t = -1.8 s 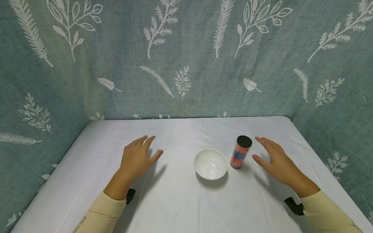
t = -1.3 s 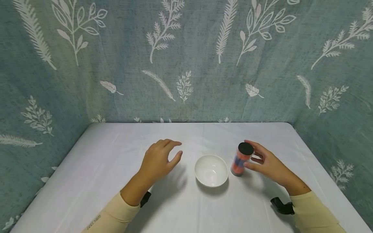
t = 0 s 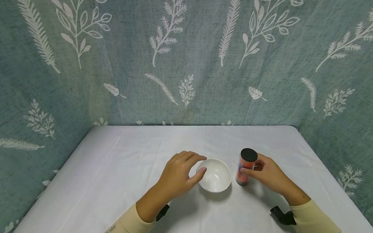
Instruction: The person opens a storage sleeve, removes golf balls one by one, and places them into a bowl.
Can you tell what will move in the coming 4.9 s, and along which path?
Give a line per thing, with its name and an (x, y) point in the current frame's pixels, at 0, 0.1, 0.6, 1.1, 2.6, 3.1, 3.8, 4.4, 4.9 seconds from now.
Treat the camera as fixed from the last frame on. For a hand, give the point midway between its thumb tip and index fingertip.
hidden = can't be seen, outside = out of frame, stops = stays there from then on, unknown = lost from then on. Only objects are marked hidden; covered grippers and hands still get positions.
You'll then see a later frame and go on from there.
clear plastic golf ball sleeve: (245, 168) (245, 168) (244, 173) (241, 183) (234, 193) stops
black round cap: (249, 155) (249, 155) (243, 158) (233, 164) (215, 187) (214, 189) (213, 189) (212, 186) (213, 184)
orange golf ball: (247, 163) (247, 163) (243, 168) (238, 173) (225, 191) (225, 192) (224, 191) (224, 190) (224, 188)
blue golf ball: (243, 169) (243, 169) (243, 174) (244, 181) (237, 194) stops
orange golf ball: (242, 178) (242, 178) (243, 185) (246, 195) hidden hidden hidden hidden hidden
left hand: (201, 163) (201, 164) (203, 163) (205, 164) (215, 185) (215, 187) (213, 187) (212, 186) (213, 183)
right hand: (236, 165) (237, 165) (233, 169) (226, 174) (216, 191) (215, 194) (214, 194) (214, 195) (214, 192)

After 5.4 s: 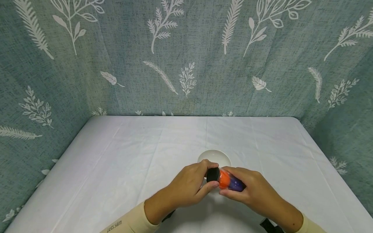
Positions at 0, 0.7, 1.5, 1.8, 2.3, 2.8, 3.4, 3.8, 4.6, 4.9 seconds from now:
clear plastic golf ball sleeve: (235, 184) (232, 186) (232, 184) (230, 182) (230, 186) (227, 194) (227, 192) (227, 189) stops
black round cap: (213, 175) (210, 175) (210, 172) (208, 170) (207, 176) (203, 187) (203, 181) (204, 177) stops
orange golf ball: (224, 179) (221, 181) (221, 178) (219, 175) (218, 180) (216, 189) (215, 185) (216, 182) stops
blue golf ball: (235, 184) (232, 187) (232, 185) (230, 182) (230, 187) (228, 195) (227, 192) (227, 190) stops
left hand: (213, 172) (210, 172) (209, 170) (208, 167) (207, 173) (202, 185) (202, 179) (203, 175) (204, 172) (204, 171)
right hand: (214, 182) (212, 181) (212, 179) (210, 176) (209, 181) (204, 190) (205, 186) (206, 182) stops

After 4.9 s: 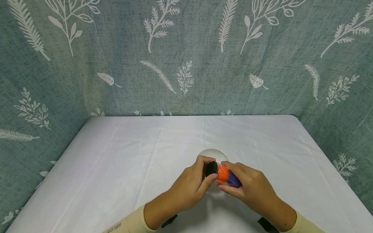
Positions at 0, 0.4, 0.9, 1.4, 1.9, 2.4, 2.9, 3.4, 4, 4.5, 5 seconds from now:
black round cap: (211, 169) (211, 168) (211, 168) (211, 167) (210, 166) (205, 173) (203, 185) (201, 198) (202, 202) (203, 204) (203, 205)
left hand: (211, 166) (210, 165) (211, 166) (210, 165) (206, 165) (202, 172) (200, 186) (196, 198) (197, 201) (197, 203) (196, 204)

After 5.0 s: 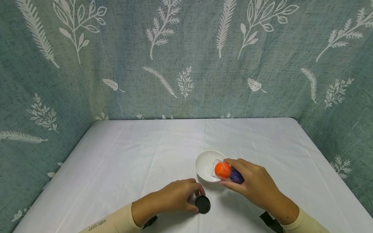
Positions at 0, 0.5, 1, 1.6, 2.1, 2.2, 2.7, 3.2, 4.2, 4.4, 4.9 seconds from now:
left hand: (196, 204) (197, 196) (204, 165) (214, 167) (214, 170) stops

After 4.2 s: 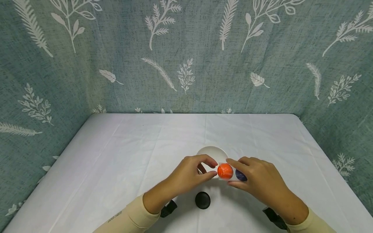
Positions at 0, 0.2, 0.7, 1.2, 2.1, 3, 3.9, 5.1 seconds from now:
orange golf ball: (225, 171) (225, 172) (223, 171) (220, 172) (218, 169) (211, 162) (211, 163) (212, 165)
left hand: (213, 170) (214, 171) (215, 171) (215, 172) (213, 169) (206, 161) (206, 163) (211, 160)

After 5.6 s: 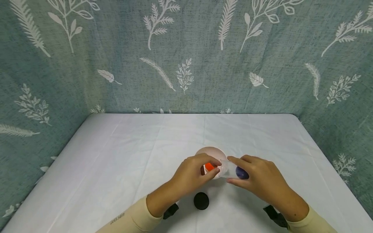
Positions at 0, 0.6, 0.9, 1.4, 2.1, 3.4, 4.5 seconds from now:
blue golf ball: (242, 172) (240, 174) (240, 175) (241, 176) (238, 175) (226, 172) (222, 172)

